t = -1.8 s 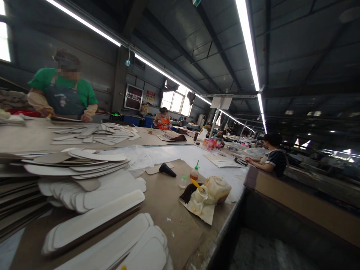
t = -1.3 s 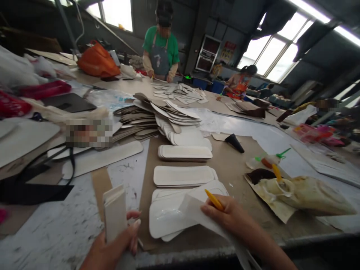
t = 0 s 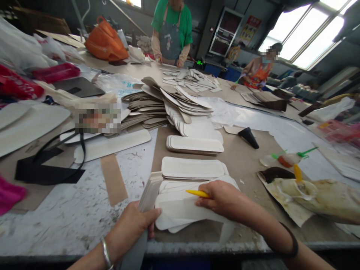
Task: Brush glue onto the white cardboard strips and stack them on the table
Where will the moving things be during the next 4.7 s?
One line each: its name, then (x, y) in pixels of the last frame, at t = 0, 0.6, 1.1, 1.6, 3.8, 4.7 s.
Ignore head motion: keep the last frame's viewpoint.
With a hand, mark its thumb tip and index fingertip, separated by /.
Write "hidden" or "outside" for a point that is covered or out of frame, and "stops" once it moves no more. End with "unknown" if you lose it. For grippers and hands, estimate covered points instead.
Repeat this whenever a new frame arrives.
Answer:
yellow-handled glue brush: (201, 194) (229, 193) (253, 187) (261, 210) (212, 214) (200, 203)
bundle of thin white strips: (143, 218) (147, 202) hidden hidden (145, 226) (167, 258)
thin translucent white strip: (200, 209) (195, 206) (194, 208) (193, 167) stops
right hand: (200, 202)/(207, 206) (234, 188)/(233, 194) (252, 183)/(251, 186) (249, 205)/(256, 220) (194, 216)/(195, 222) (214, 187)/(201, 198)

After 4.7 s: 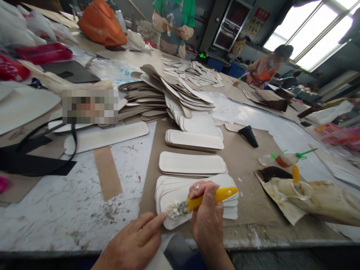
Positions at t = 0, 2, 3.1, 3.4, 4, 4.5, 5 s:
yellow-handled glue brush: (200, 202) (210, 249) (183, 197) (183, 199) (235, 195) (229, 194) (248, 198)
bundle of thin white strips: (163, 256) (160, 260) (139, 209) (139, 209) hidden hidden (143, 193)
thin translucent white strip: hidden hidden (197, 220) (194, 211) (190, 204) (188, 204) (191, 203)
left hand: (151, 242)/(162, 237) (164, 255)/(163, 259) (162, 200)/(156, 206) (163, 199)/(154, 213) unknown
right hand: (216, 186)/(200, 197) (189, 256)/(180, 230) (179, 199)/(177, 202) (188, 202)/(183, 202) (231, 192)/(231, 195) (232, 193)/(230, 195) (241, 192)/(237, 199)

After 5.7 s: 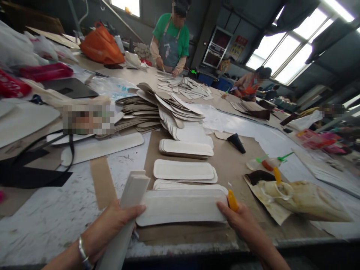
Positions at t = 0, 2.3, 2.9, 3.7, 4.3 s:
yellow-handled glue brush: (233, 203) (232, 194) (231, 164) (219, 202) (213, 203)
bundle of thin white strips: (127, 214) (120, 204) (138, 173) (139, 211) (137, 215)
rounded white cardboard piece: (182, 206) (184, 201) (189, 172) (188, 170) (188, 170)
thin translucent white strip: (182, 206) (184, 201) (189, 172) (188, 170) (188, 170)
left hand: (150, 203)/(142, 209) (144, 192)/(141, 195) (160, 162)/(153, 169) (160, 204)/(152, 212) (158, 207)/(148, 221)
right hand: (218, 200)/(215, 206) (216, 189)/(220, 205) (218, 164)/(226, 176) (217, 188)/(206, 200) (199, 198)/(201, 200)

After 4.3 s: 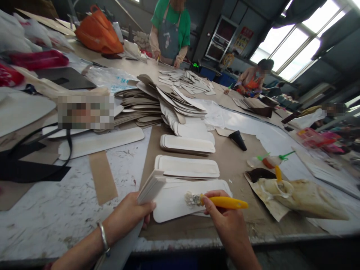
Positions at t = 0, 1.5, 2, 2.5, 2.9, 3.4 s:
yellow-handled glue brush: (217, 201) (293, 181) (312, 189) (264, 207) (201, 203) (224, 201)
bundle of thin white strips: (138, 211) hidden hidden (141, 202) (134, 218) (136, 209)
right hand: (202, 196)/(204, 198) (288, 180)/(289, 179) (313, 182)/(313, 183) (262, 200)/(258, 197) (194, 197)/(196, 197) (217, 196)/(218, 195)

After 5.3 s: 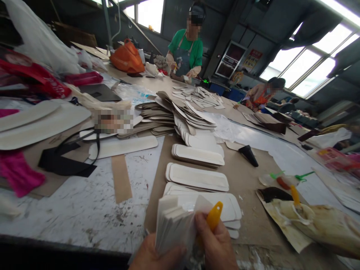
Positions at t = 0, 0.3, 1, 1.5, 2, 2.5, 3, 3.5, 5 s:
yellow-handled glue brush: (213, 219) (230, 210) (179, 201) (228, 205) (225, 203) (233, 203) (243, 209) (250, 214) (255, 194)
bundle of thin white strips: hidden hidden (150, 211) (153, 206) (155, 204) (156, 202) (150, 214) (145, 205) (157, 193)
rounded white cardboard piece: (207, 205) (207, 205) (207, 205) (207, 205) (207, 205) (207, 205) (200, 213) (198, 214) (203, 171)
thin translucent white strip: (198, 218) (222, 227) (196, 219) (195, 214) (191, 215) (195, 214) (196, 213) (194, 214) (203, 171)
right hand: (200, 211)/(195, 215) (210, 208)/(215, 220) (179, 212)/(184, 213) (229, 205)/(228, 208) (226, 206)/(226, 206) (234, 207)/(234, 207) (236, 206)/(236, 213) (235, 207)/(238, 219) (252, 181)/(238, 188)

